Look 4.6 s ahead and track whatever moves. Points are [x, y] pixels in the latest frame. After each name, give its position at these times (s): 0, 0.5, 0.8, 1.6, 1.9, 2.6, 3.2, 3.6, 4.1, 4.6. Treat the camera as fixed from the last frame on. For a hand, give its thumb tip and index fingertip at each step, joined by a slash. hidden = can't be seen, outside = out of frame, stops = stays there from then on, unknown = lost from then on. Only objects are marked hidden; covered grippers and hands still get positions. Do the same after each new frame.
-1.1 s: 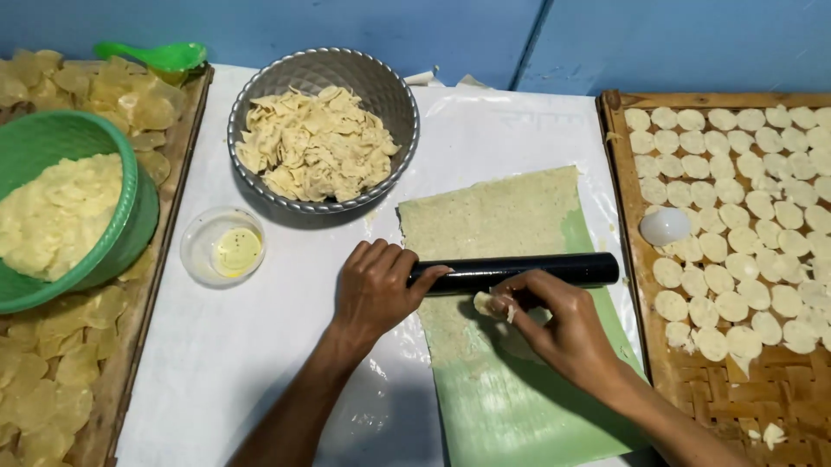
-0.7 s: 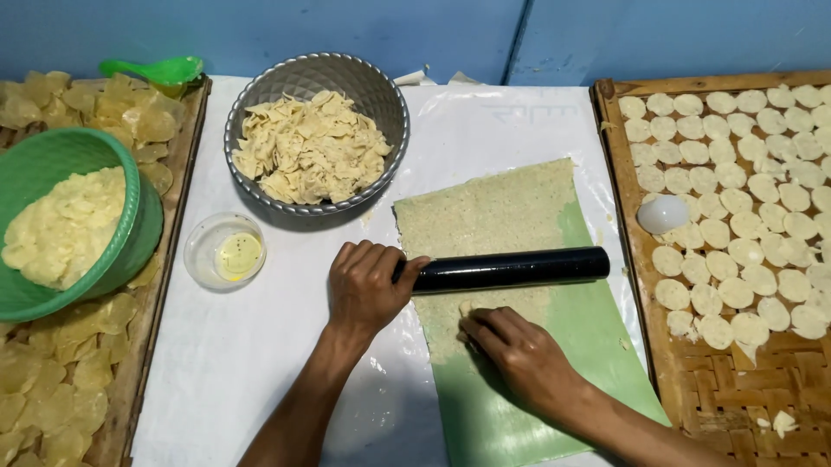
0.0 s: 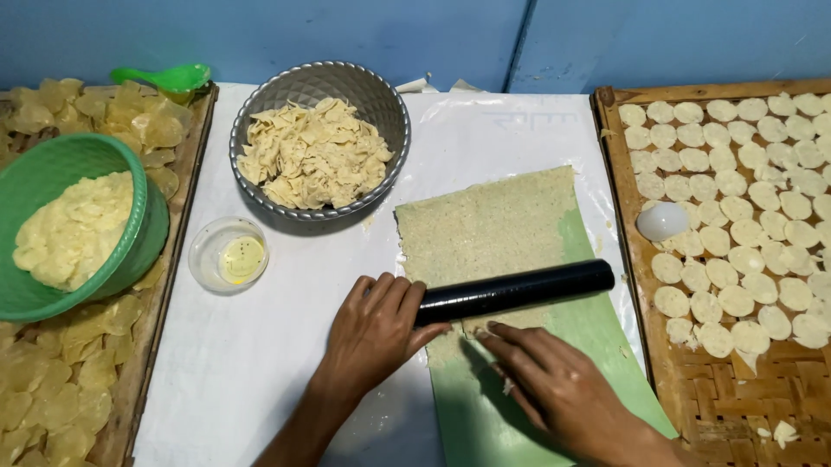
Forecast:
black rolling pin: [483, 294] [487, 292] [485, 321] [487, 343] [477, 310] [476, 322] [482, 335] [465, 263] [480, 327] [468, 286]
left hand: [451, 326]/[418, 294] [444, 296]/[412, 249] [449, 344]/[419, 295] [450, 364]/[425, 312] [436, 322]/[421, 286] [448, 314]/[418, 267] [446, 355]/[434, 317] [420, 222]/[411, 200] [459, 347]/[427, 296] [426, 258]/[412, 247]
right hand: [502, 380]/[483, 336] [509, 269]/[505, 217] [513, 334]/[518, 273] outside/[511, 350] [528, 452]/[508, 316] [500, 322]/[513, 256] [519, 341]/[523, 275] [486, 175]/[503, 153] [493, 347]/[503, 274] [446, 249]/[447, 193]

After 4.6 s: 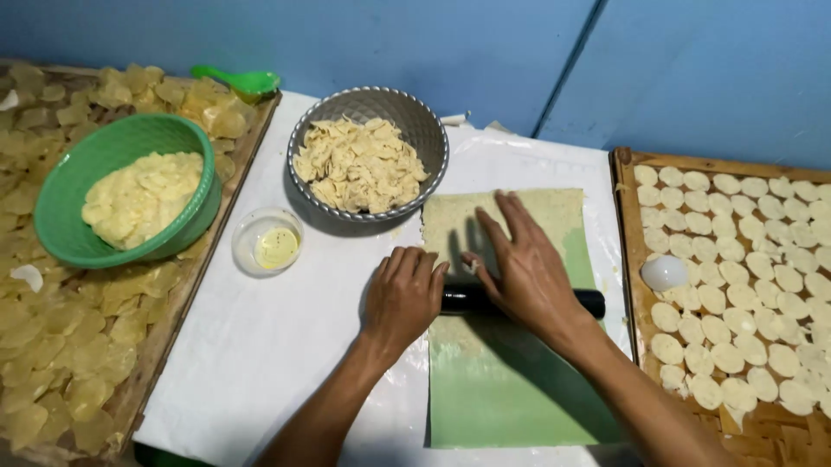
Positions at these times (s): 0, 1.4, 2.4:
small dough scrap: hidden [467, 230] [508, 330]
left hand: [450, 269]/[437, 257] [449, 268]/[441, 269] [475, 323]/[466, 289]
right hand: [469, 263]/[477, 212] [472, 236]/[473, 226] [525, 374]/[510, 345]

